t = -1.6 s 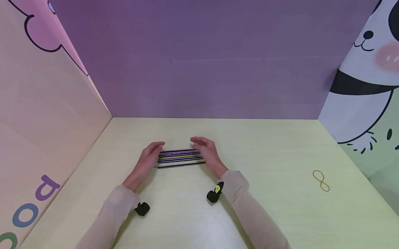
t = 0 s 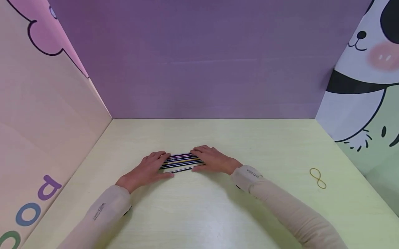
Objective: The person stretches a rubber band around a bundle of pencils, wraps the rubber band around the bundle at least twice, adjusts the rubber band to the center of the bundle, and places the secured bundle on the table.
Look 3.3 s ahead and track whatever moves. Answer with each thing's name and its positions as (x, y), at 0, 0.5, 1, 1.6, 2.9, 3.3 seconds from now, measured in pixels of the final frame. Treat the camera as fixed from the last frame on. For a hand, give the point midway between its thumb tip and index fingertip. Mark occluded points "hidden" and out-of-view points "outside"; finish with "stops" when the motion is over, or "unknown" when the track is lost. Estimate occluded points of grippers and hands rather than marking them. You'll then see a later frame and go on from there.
bundle of pencils: (180, 162) (181, 162) (183, 164) (191, 165) (213, 173) (217, 176)
left hand: (167, 163) (167, 164) (167, 167) (175, 170) (213, 184) (216, 188)
right hand: (187, 160) (188, 161) (191, 162) (200, 166) (211, 149) (216, 141)

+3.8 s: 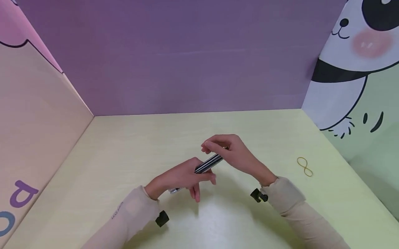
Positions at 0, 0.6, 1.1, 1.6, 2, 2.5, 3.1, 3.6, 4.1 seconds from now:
bundle of pencils: (201, 169) (203, 173) (205, 176) (208, 176) (211, 178) (206, 188) (204, 183) (197, 172) hidden
left hand: (208, 179) (214, 182) (217, 185) (221, 184) (223, 180) (227, 182) (221, 171) (211, 155) unknown
right hand: (199, 146) (209, 148) (196, 150) (199, 143) (200, 142) (193, 149) (249, 139) (297, 163) unknown

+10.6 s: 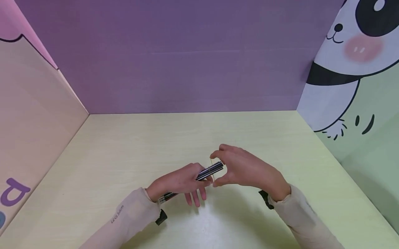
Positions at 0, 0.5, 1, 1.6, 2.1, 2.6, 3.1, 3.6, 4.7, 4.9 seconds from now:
bundle of pencils: (198, 178) (194, 170) (192, 165) (195, 167) (188, 166) (183, 167) (182, 163) (188, 163) (178, 169) (174, 160)
yellow rubber band: (213, 170) (202, 165) (205, 155) (212, 156) (203, 149) (201, 146) (198, 143) (205, 148) (203, 159) (194, 149)
left hand: (205, 183) (195, 175) (198, 167) (205, 170) (204, 167) (202, 163) (201, 156) (203, 159) (184, 164) (177, 157)
right hand: (207, 172) (202, 175) (208, 160) (204, 156) (205, 154) (209, 154) (206, 153) (205, 150) (205, 160) (197, 162)

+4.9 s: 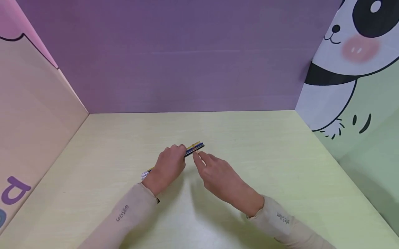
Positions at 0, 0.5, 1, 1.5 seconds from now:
bundle of pencils: (175, 159) (191, 164) (204, 145) hidden
yellow rubber band: (195, 148) (204, 154) (222, 140) hidden
left hand: (177, 156) (196, 169) (193, 151) unknown
right hand: (197, 161) (195, 149) (212, 137) unknown

